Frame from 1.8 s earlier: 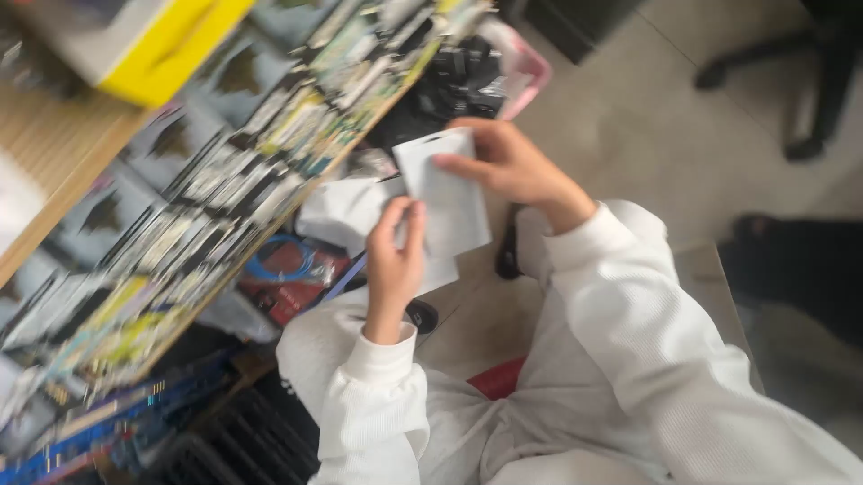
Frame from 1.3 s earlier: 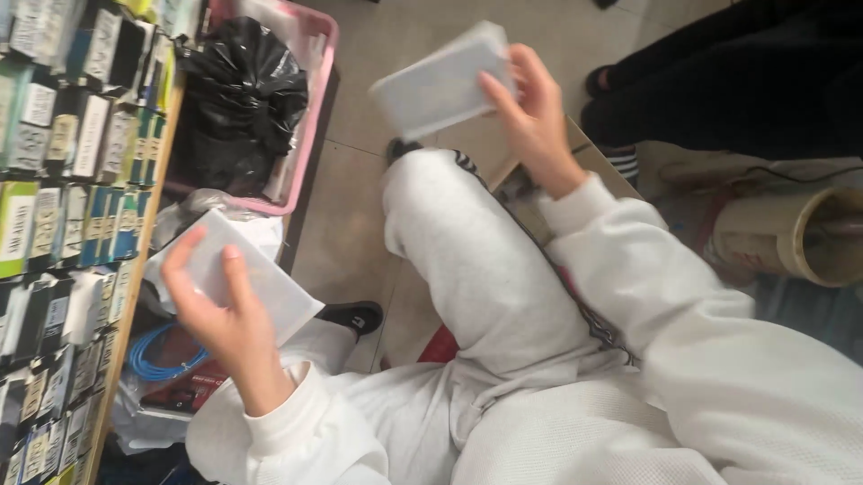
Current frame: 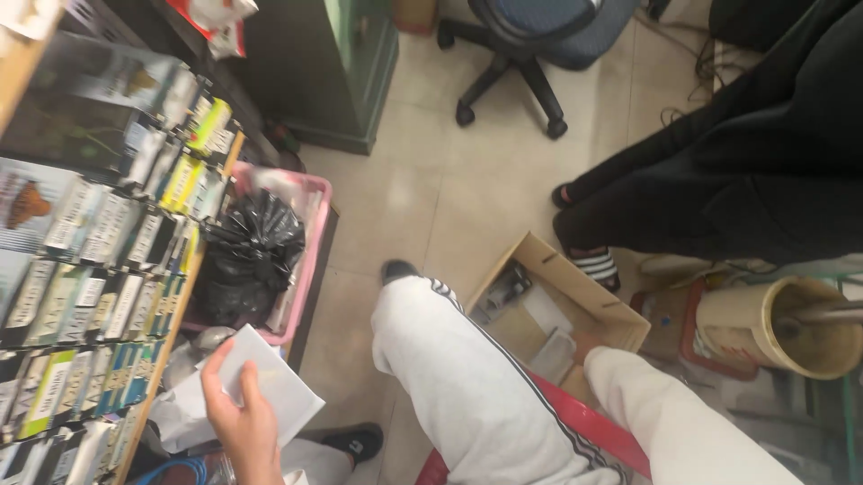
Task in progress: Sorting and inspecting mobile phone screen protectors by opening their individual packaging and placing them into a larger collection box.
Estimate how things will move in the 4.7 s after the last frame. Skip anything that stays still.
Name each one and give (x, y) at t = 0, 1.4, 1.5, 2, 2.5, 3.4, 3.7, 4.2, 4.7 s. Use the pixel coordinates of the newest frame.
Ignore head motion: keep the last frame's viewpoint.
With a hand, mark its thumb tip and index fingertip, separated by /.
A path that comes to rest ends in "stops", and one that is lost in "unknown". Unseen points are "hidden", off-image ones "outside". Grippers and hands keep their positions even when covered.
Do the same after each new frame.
white paper sleeve: (264, 387) (235, 403) (235, 406) (240, 405) (238, 413) (228, 417) stops
black screen protector with gold logo: hidden (173, 346) (177, 351) (180, 327) (190, 340) (179, 347) (178, 348) (190, 344) (181, 346)
left hand: (245, 366)/(230, 343) (221, 387)/(224, 366) (217, 391)/(217, 365) (221, 391)/(227, 368) (198, 396)/(218, 377) (183, 402)/(196, 380) (182, 404)/(199, 382) (188, 402)/(202, 377) (185, 404)/(194, 381)
right hand: (566, 343)/(564, 333) (169, 346)/(183, 349) (171, 356)/(186, 357) (173, 317)/(195, 328) (181, 312)/(173, 304) (157, 381)/(119, 367) (162, 378)/(117, 350) (160, 342)/(136, 298) (171, 389)/(127, 382)

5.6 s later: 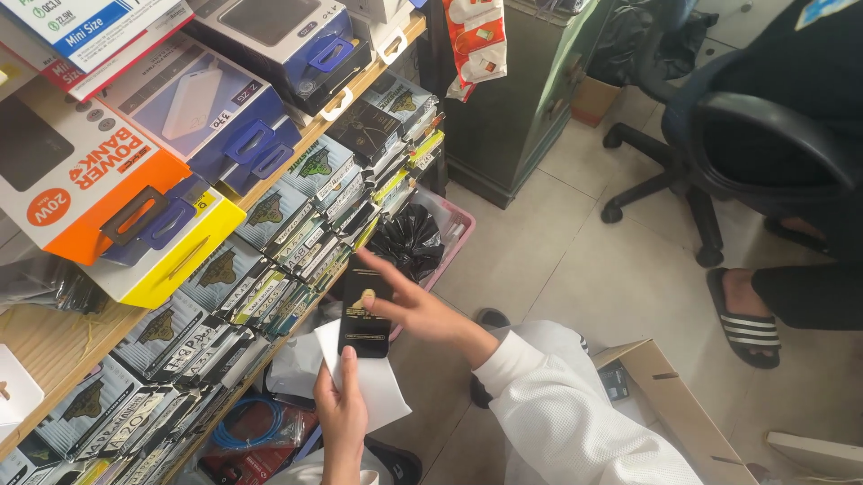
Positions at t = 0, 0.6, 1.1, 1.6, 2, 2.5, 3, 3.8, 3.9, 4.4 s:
white paper sleeve: (365, 380) (369, 374) (349, 380) (343, 377) (339, 379) (341, 376) (354, 368) (348, 392) (349, 383) (346, 379)
black screen protector with gold logo: (367, 306) (362, 308) (346, 307) (328, 305) (336, 304) (321, 304) (331, 295) (357, 314) (356, 308) (337, 305)
left hand: (346, 350)/(354, 336) (349, 344)/(352, 342) (326, 344)/(345, 347) (311, 349)/(332, 345) (310, 343)/(333, 351) (308, 356)/(325, 344) (323, 359)/(339, 352) (335, 348)/(354, 352) (340, 343)/(359, 355) (315, 344)/(338, 348)
right hand: (367, 301)/(357, 250) (364, 306)/(353, 255) (352, 322)/(329, 288) (353, 365)/(318, 346) (364, 305)/(350, 260) (349, 361)/(320, 347) (352, 338)/(336, 338) (371, 280)/(363, 264) (372, 283)/(366, 247) (351, 354)/(323, 348)

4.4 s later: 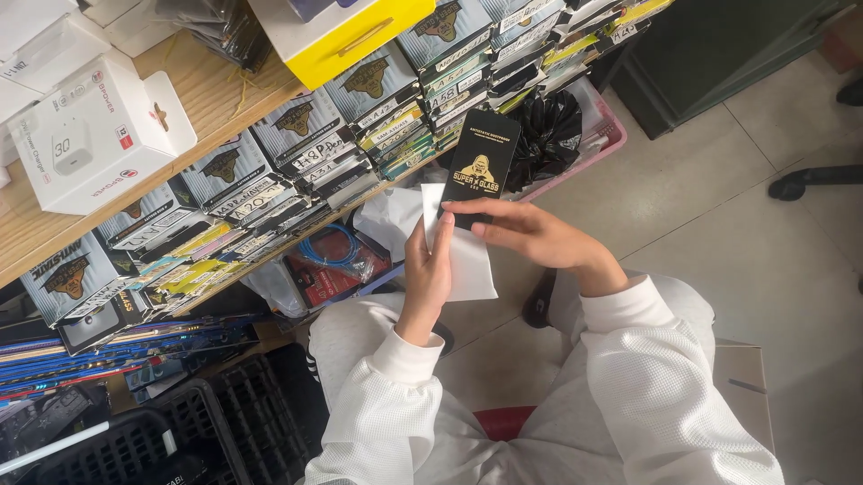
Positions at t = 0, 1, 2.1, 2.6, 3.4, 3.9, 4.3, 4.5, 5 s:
white paper sleeve: (461, 251) (471, 256) (472, 252) (460, 247) (482, 249) (485, 254) (481, 258) stops
black screen protector with gold logo: (480, 170) (498, 181) (497, 174) (475, 166) (546, 146) (527, 153) (517, 161) (519, 159) (510, 169)
left hand: (445, 203)/(462, 217) (462, 211)/(473, 228) (462, 218)/(472, 225) (446, 199)/(462, 208) (477, 226)/(475, 251) (475, 232)/(476, 248) stops
right hand: (475, 229)/(447, 209) (514, 170)/(525, 109) (517, 171)/(543, 113) (476, 218)/(448, 205) (556, 135)/(554, 120) (534, 140)/(531, 134) (520, 159)/(515, 148) (519, 159)/(513, 146) (524, 169)/(531, 129)

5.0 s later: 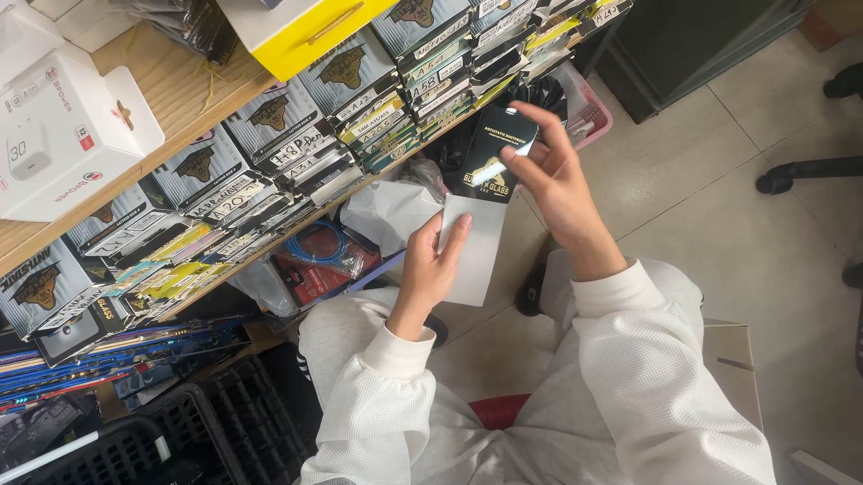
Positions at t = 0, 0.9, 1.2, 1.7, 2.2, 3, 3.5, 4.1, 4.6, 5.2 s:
stack of white-sleeved screen protectors: hidden hidden hidden (667, 438) (667, 438) (669, 423) (674, 419) (825, 402) (704, 378) (593, 301)
white paper sleeve: (469, 251) (460, 248) (489, 235) (752, 347) (646, 435) hidden hidden hidden hidden hidden
left hand: (461, 222)/(466, 234) (453, 211)/(462, 216) (485, 214)/(469, 203) (525, 247)/(524, 237) (566, 273)/(557, 254) (559, 274)/(551, 259) (562, 271)/(553, 257) (589, 270)/(586, 257) (665, 378)/(676, 330) (563, 241)/(593, 248)
right hand: (511, 158)/(517, 116) (468, 205)/(457, 199) (501, 191)/(498, 178) (804, 367)/(807, 356) (673, 444)/(677, 434) (638, 444)/(662, 436) (633, 433)/(660, 435) (739, 420)/(734, 406) (666, 396)/(657, 366) (657, 359)/(671, 338)

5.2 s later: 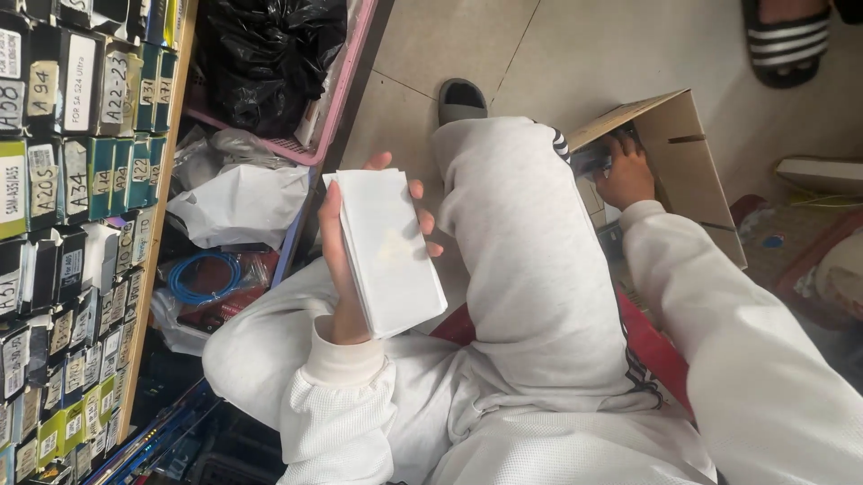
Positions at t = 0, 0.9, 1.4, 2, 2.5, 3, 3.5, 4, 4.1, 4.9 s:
stack of white-sleeved screen protectors: (387, 251) (328, 245) (156, 321) (62, 380) (66, 353) (45, 369) (20, 388) (91, 337) (89, 337) (0, 365)
black and silver screen protector retail box: (600, 155) (624, 186) (422, 22) (280, 197) (260, 220) (271, 228) (273, 232) (255, 252) (253, 256) (222, 206)
left hand: (333, 184)/(387, 159) (254, 210)/(286, 161) (92, 301)/(88, 253) (16, 382)/(28, 325) (43, 332)/outside (73, 306)/outside (66, 315)/outside (80, 305)/(28, 314) (82, 306)/(32, 308) (135, 285)/(45, 245)
right hand: (597, 171)/(603, 138) (613, 205)/(614, 187) (422, 117)/outside (295, 241)/(223, 203) (260, 259)/(180, 241) (244, 275)/(208, 254) (233, 285)/(215, 253) (213, 312)/(164, 272) (214, 323)/(152, 273) (212, 263)/(123, 216)

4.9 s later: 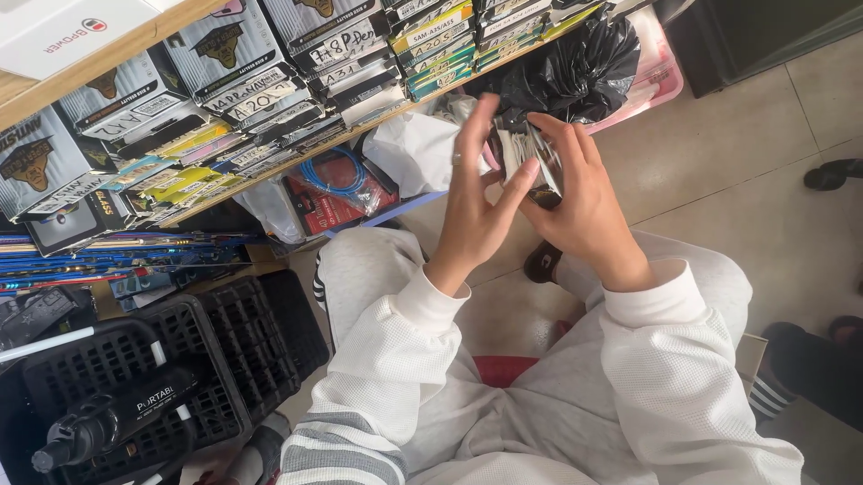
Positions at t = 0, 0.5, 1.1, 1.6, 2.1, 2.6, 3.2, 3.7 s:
black and silver screen protector retail box: (531, 159) (535, 157) (540, 157) (538, 157) (552, 157) (552, 153) (542, 165) (501, 155)
left hand: (534, 167)/(485, 94) (531, 175)/(519, 105) (553, 192)/(533, 121) (529, 173)/(522, 113) (559, 190)/(554, 136) (554, 198)/(554, 137) (579, 212)/(520, 111) (436, 131)/(409, 95)
right hand: (514, 188)/(530, 120) (511, 180)/(534, 107) (505, 174)/(537, 104) (495, 173)/(535, 98) (519, 170)/(549, 99) (514, 170)/(554, 96) (510, 189)/(541, 106) (658, 154)/(599, 83)

